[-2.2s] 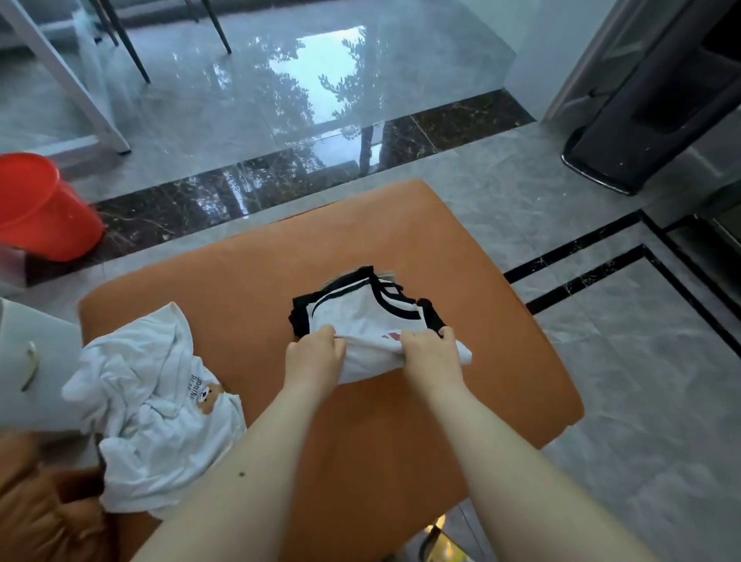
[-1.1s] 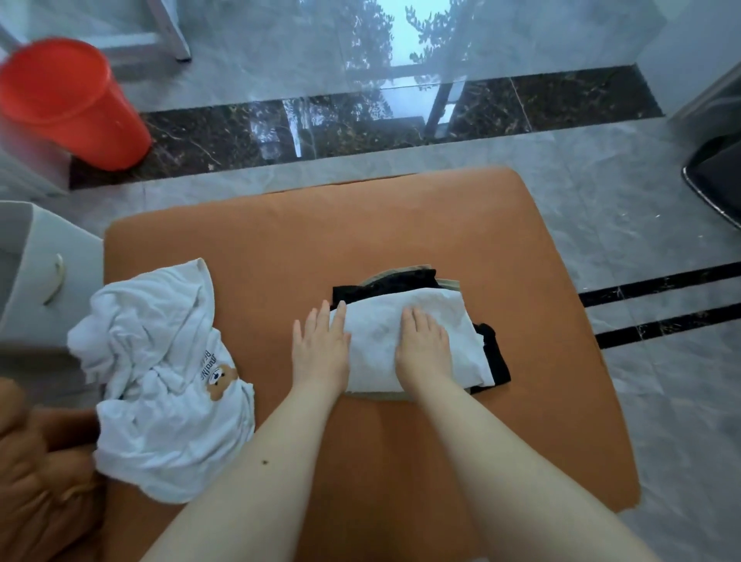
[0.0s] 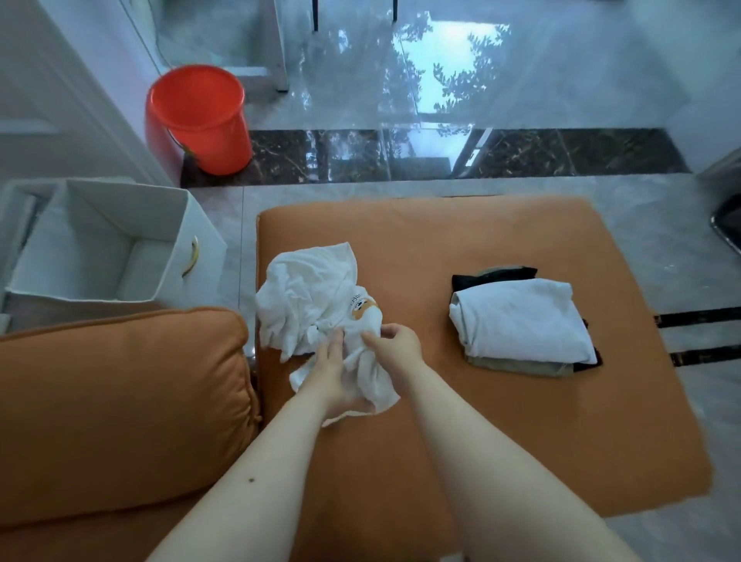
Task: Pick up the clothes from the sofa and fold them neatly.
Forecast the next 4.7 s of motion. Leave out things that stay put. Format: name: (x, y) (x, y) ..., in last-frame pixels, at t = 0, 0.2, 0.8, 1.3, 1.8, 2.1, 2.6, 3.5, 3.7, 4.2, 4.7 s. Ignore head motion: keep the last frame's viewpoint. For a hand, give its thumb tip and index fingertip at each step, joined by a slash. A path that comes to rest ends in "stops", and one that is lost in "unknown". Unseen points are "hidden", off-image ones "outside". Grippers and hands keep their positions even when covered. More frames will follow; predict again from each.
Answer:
white garment with bear print: (328, 319) (360, 315) outside outside hidden hidden hidden outside outside outside (690, 48)
left hand: (376, 405)/(339, 328) (380, 313)/(356, 273) unknown
right hand: (365, 334)/(368, 336) (374, 265)/(378, 270) unknown

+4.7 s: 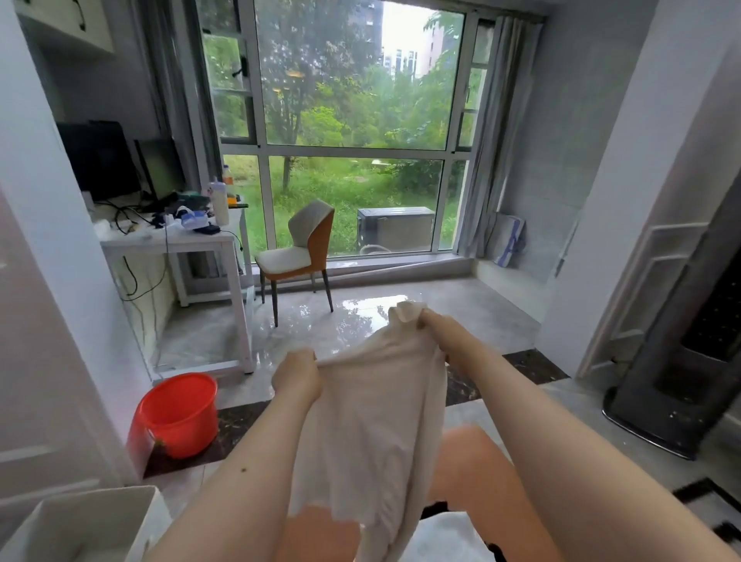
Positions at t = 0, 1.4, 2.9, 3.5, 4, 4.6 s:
white garment with bear print: (376, 423) outside (437, 537) (447, 520) (452, 537) (436, 529)
left hand: (305, 370)/(315, 370) outside outside (418, 516)/(417, 519) (414, 527)/(417, 536) (440, 549)/(423, 518)
right hand: (411, 318)/(408, 327) outside outside (500, 558)/(486, 541) outside/(496, 559) (451, 551)/(447, 521)

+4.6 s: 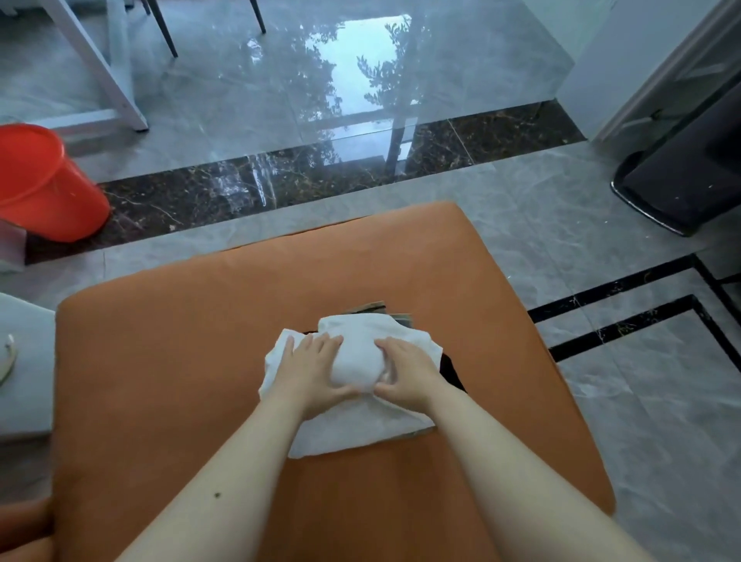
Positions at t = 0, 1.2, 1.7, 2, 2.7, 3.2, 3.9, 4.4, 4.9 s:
white garment with bear print: (357, 353) (356, 388) (367, 377) (368, 376) (385, 436) (513, 506) outside outside outside
stack of folded black and olive clothes: (388, 314) (388, 314) (454, 389) (455, 382) (449, 371) hidden hidden hidden hidden
left hand: (357, 383)/(341, 337) (336, 435)/(337, 400) (370, 368)/(339, 322) (384, 358)/(333, 312) (396, 424)/(354, 416) (549, 502)/(469, 436) outside outside outside
right hand: (374, 383)/(377, 340) (405, 436)/(402, 402) (375, 390)/(382, 418) (376, 368)/(386, 404) (400, 409)/(423, 412) (553, 476)/(576, 466) outside outside outside

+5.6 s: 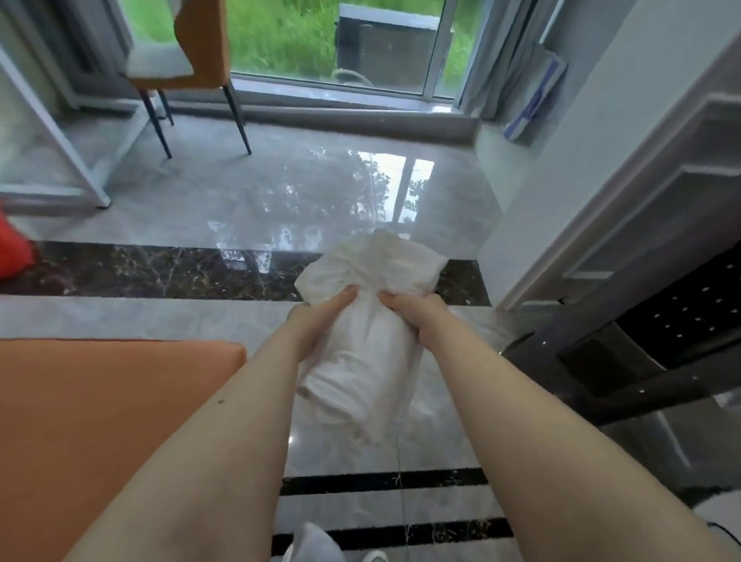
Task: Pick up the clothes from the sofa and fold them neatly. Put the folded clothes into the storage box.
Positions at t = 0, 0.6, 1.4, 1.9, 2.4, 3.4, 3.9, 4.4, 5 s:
white garment with bear print: (366, 327) (237, 239) (98, 191) outside outside outside outside stops
left hand: (358, 283)/(330, 302) (183, 154)/(169, 194) (14, 85)/(22, 134) outside outside outside outside outside outside
right hand: (376, 285)/(404, 290) (204, 160)/(233, 172) (34, 95)/(61, 106) outside outside outside outside outside outside

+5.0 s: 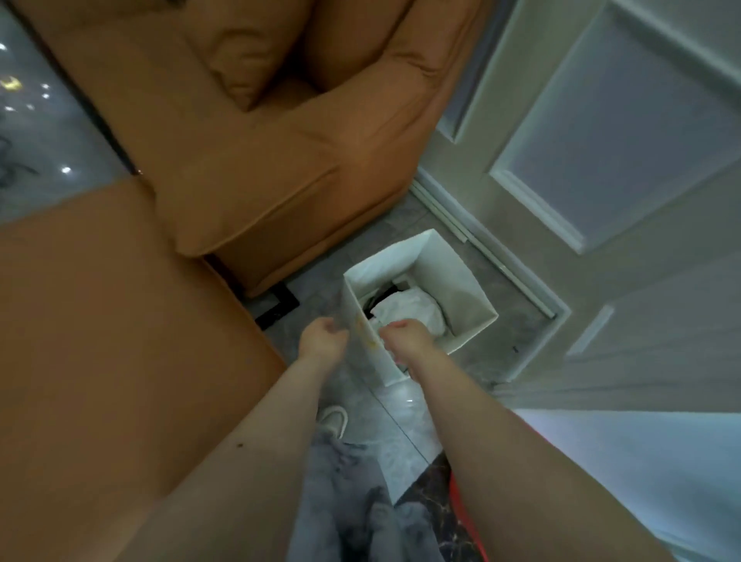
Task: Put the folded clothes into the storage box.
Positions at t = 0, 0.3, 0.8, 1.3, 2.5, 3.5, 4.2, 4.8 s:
left hand: (343, 330)/(333, 326) (177, 419)/(169, 413) unknown
right hand: (377, 329)/(378, 340) (207, 401)/(211, 403) unknown

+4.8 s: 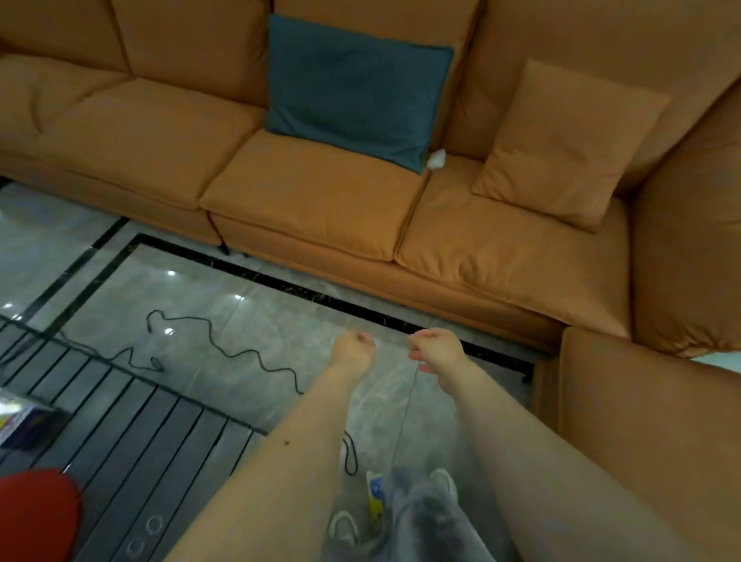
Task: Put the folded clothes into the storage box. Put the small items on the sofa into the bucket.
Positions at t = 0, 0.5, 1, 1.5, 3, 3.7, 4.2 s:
small white packet: (437, 160) (437, 160) (437, 160) (437, 160) (423, 166) (322, 198) (203, 278)
left hand: (366, 336)/(366, 348) (423, 210)/(425, 215) (440, 152)/(438, 160) (436, 138)/(438, 145) (408, 165)/(408, 175) (309, 194)/(321, 193) (187, 288)/(206, 293)
right hand: (412, 336)/(410, 339) (454, 209)/(453, 215) (473, 133)/(467, 142) (460, 122)/(459, 127) (426, 154)/(421, 157) (316, 188)/(317, 191) (200, 264)/(197, 269)

